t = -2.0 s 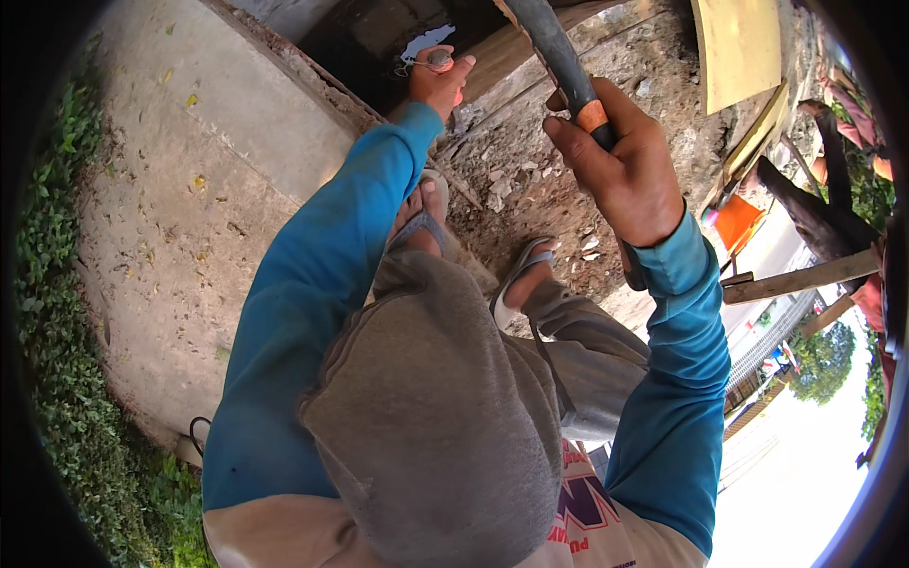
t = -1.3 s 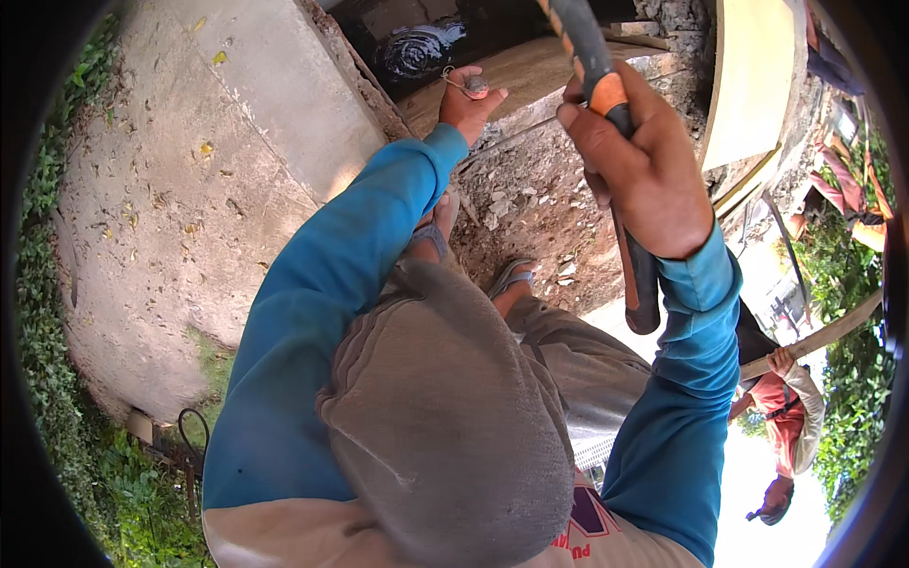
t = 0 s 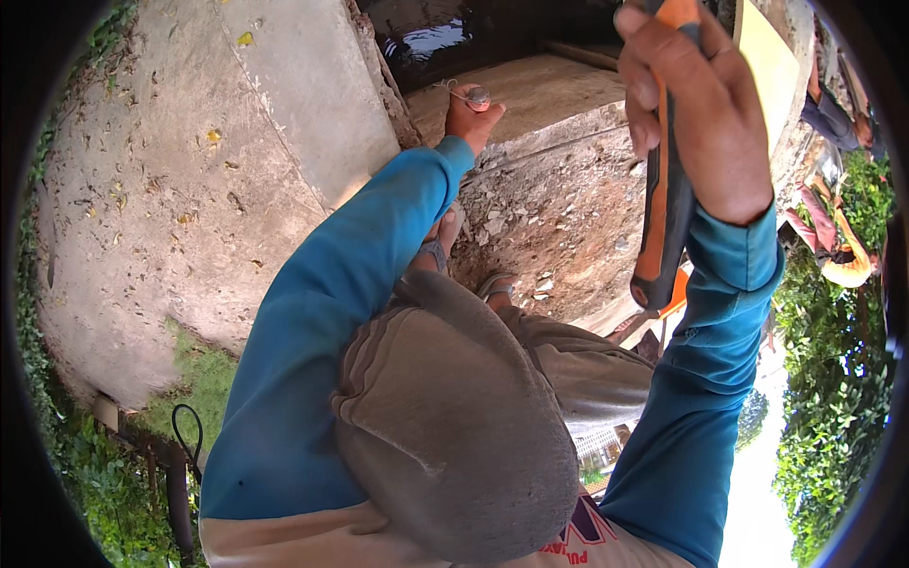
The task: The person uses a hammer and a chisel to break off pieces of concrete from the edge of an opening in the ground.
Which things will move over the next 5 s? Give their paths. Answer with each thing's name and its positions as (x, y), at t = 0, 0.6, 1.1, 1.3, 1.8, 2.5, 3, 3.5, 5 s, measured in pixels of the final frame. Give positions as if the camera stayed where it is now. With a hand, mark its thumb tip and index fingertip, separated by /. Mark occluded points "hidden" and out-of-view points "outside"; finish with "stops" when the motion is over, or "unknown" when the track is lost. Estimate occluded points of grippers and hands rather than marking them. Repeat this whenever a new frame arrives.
hammer with black and orange handle: (670, 128) (647, 128) (577, 126) (673, 146) (586, 156) (568, 167) (651, 214) (666, 144) (568, 250)
steel chisel with red grip: (477, 101) (476, 101) (483, 105) (469, 106) (493, 126) (489, 116) (477, 115) (477, 117) (468, 135)
left hand: (502, 107)/(479, 92) (503, 107)/(478, 95) (506, 114)/(476, 98) (495, 111)/(468, 101) (518, 144)/(508, 128) (512, 124)/(501, 132) (503, 128)/(490, 137) (499, 123)/(487, 130) (488, 111)/(479, 116)
right hand: (631, 36)/(618, 39) (604, 35)/(598, 54) (564, 142)/(569, 158) (649, 41)/(632, 52) (573, 209)/(581, 211) (552, 206)/(559, 211) (741, 75)/(701, 69) (633, 121)/(631, 147) (550, 257)/(550, 267)

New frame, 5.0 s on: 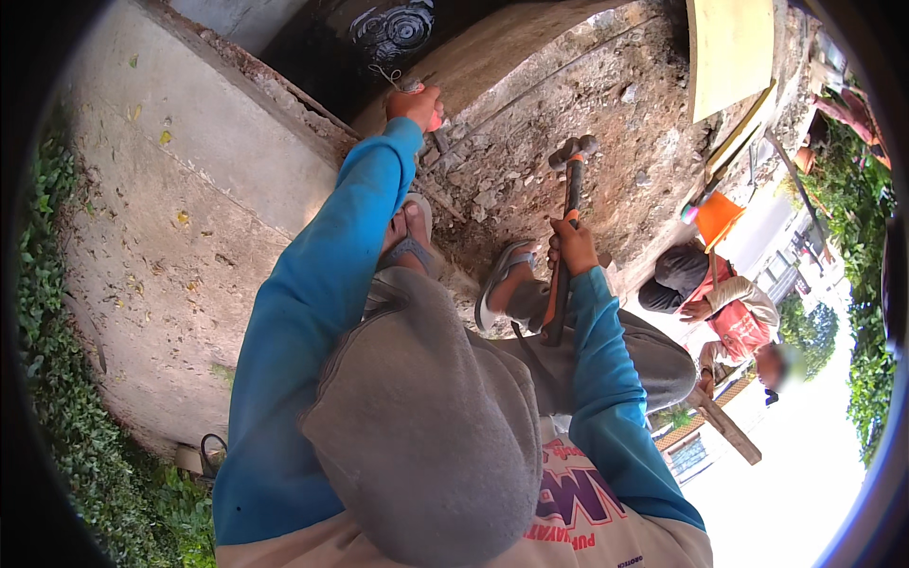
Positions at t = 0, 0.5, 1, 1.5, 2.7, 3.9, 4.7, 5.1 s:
hammer with black and orange handle: (571, 203) (551, 204) (547, 205) (547, 203) (547, 205) (534, 212) (516, 263) (516, 263)
steel chisel with red grip: (429, 116) (424, 109) (407, 116) (422, 114) (408, 112) (428, 129) (381, 123) (387, 139)
left hand: (440, 85)/(434, 94) (431, 81)/(422, 85) (404, 85)/(399, 89) (430, 83)/(423, 92) (415, 79)/(411, 85) (455, 111)/(443, 125) (383, 85)/(375, 98) (391, 103)/(385, 115)
right hand: (553, 216)/(556, 226) (535, 223)/(545, 228) (525, 224)/(535, 232) (523, 222)/(534, 231) (525, 222)/(534, 228) (514, 233)/(527, 234) (458, 169)/(453, 151) (455, 165)/(455, 151)

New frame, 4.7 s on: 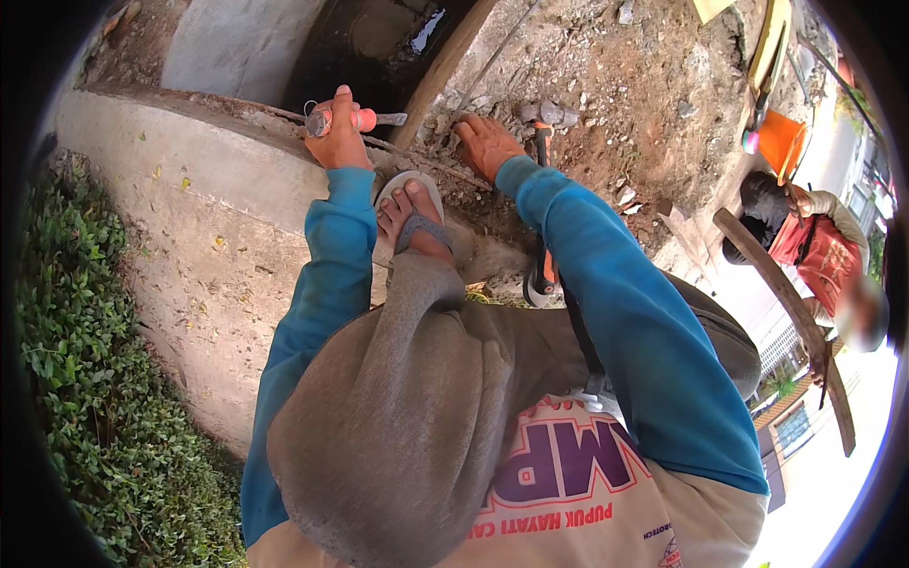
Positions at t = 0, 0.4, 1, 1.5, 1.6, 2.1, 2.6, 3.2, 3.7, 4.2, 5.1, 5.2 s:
steel chisel with red grip: (358, 121) (372, 133) (379, 128) (395, 114) (396, 118) (386, 122) (392, 120) (382, 118) (402, 110) (386, 117) (396, 115) (397, 115)
left hand: (343, 88)/(346, 101) (360, 100)/(363, 113) (365, 101)/(369, 113) (402, 85)/(400, 101) (404, 91)/(401, 105) (385, 95)/(386, 105) (389, 93)/(391, 105) (357, 99)/(363, 104) (398, 88)/(400, 96) (375, 93)/(377, 102) (386, 89)/(389, 97) (391, 88)/(393, 97)
right hand: (468, 143)/(459, 126) (465, 139)/(462, 127) (479, 162)/(481, 138) (496, 137)/(483, 119) (504, 146)/(495, 132) (494, 137)/(499, 120) (456, 133)/(466, 114) (554, 97)/(589, 84) (489, 123)/(471, 101) (492, 128)/(462, 112) (564, 76)/(566, 56) (560, 79)/(561, 60)

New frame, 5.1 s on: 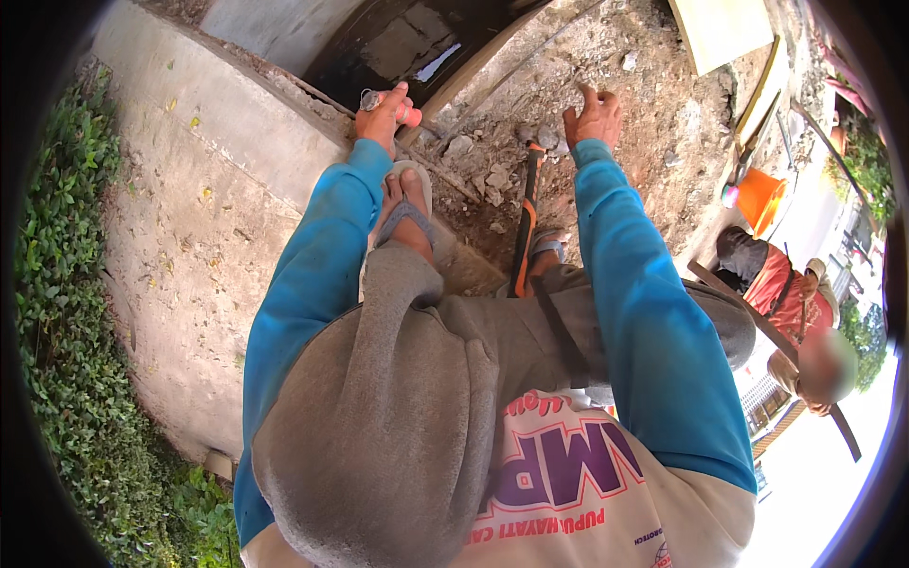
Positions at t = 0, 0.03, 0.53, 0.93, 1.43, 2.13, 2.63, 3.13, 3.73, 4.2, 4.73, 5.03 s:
hammer with black and orange handle: (528, 199) (528, 199) (528, 199) (528, 199) (528, 199) (528, 199) (528, 199) (556, 160) (604, 51) (572, 125) (562, 125) outside
steel chisel with red grip: (405, 114) (406, 113) (402, 117) (400, 109) (406, 108) (465, 184) (406, 160) (445, 129) (487, 183) (468, 202) (470, 217) (473, 217)
left hand: (403, 86)/(402, 96) (406, 87)/(406, 96) (404, 91)/(402, 100) (401, 86)/(399, 93) (400, 86)/(398, 95) (495, 167)/(484, 167) (440, 141)/(428, 150) (475, 117)/(464, 124) (515, 199)/(496, 198) (496, 224)/(481, 220) (499, 235)/(482, 229) (498, 236)/(482, 229)
right hand: (565, 107)/(570, 89) (561, 109)/(564, 92) (474, 120)/(497, 109) (469, 162)/(468, 146) (480, 171)/(473, 151) (496, 156)/(490, 156) (496, 177)/(494, 160) (527, 187)/(540, 194) (530, 158)/(527, 169) (534, 198)/(547, 207) (546, 178)/(562, 197) (561, 91)/(561, 122)

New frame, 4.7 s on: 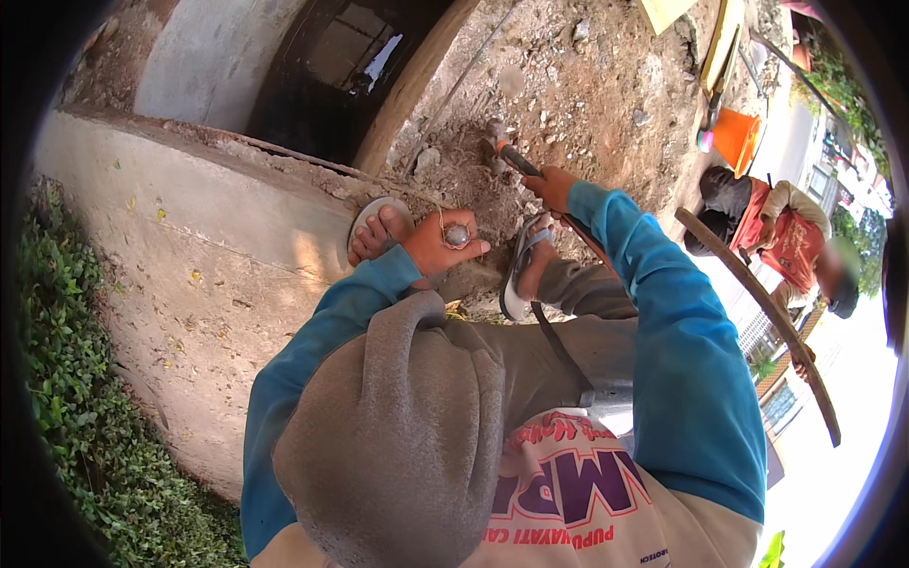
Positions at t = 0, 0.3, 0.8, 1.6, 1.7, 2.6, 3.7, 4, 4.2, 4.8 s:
hammer with black and orange handle: (537, 177) (540, 88) (547, 121) (570, 162) (578, 162) (546, 214) (565, 187) (593, 198) (605, 190) (581, 190)
steel chisel with red grip: (456, 234) (459, 233) (461, 236) (477, 227) (485, 210) (500, 143) (495, 125) (483, 131) (482, 183) (502, 180)
left hand: (488, 246)/(470, 244) (487, 247)/(470, 242) (488, 249)/(472, 244) (499, 233)/(485, 225) (506, 232)/(498, 222) (525, 163)/(515, 153) (519, 151)/(507, 135) (511, 150)/(491, 143) (505, 206)/(494, 192) (520, 201)/(516, 188)
right hand: (521, 173)/(540, 186) (524, 104)/(528, 129) (539, 127)/(548, 157) (561, 169)/(572, 183) (572, 173)/(576, 189) (543, 244)/(550, 249) (556, 217)/(559, 228) (562, 224)/(567, 235) (576, 216)/(581, 227) (554, 218)/(559, 227)

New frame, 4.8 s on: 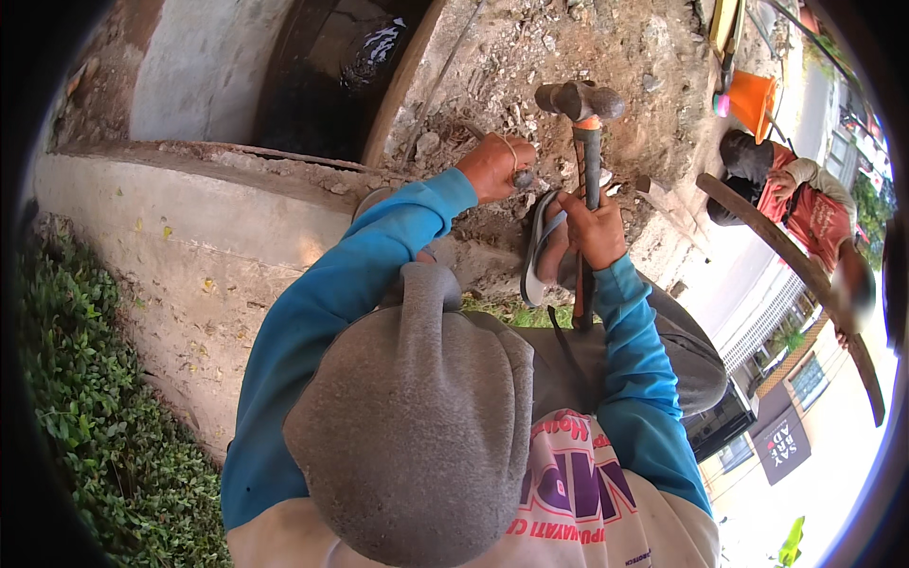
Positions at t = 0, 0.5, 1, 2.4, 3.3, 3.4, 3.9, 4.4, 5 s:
hammer with black and orange handle: (588, 168) (599, 159) (569, 294) (586, 220) (584, 179) (571, 176) (586, 167) (580, 173) (580, 173)
steel chisel with red grip: (506, 162) (483, 203) (479, 206) (482, 194) (480, 216) (478, 215) (473, 215) (473, 215) (458, 232)
left hand: (526, 182)/(520, 168) (502, 227)/(495, 210) (500, 222)/(487, 201) (494, 207)/(497, 188) (478, 229)/(488, 216) (470, 225)/(481, 217) (479, 217)/(491, 214) (470, 223)/(489, 215) (465, 235)/(463, 232)
right hand: (562, 199)/(568, 207) (573, 202)/(578, 210) (596, 288)/(603, 270) (599, 262)/(600, 260) (596, 226)/(590, 207) (580, 219)/(583, 207) (593, 177)/(603, 169) (482, 152)/(467, 131) (435, 161)/(415, 137)

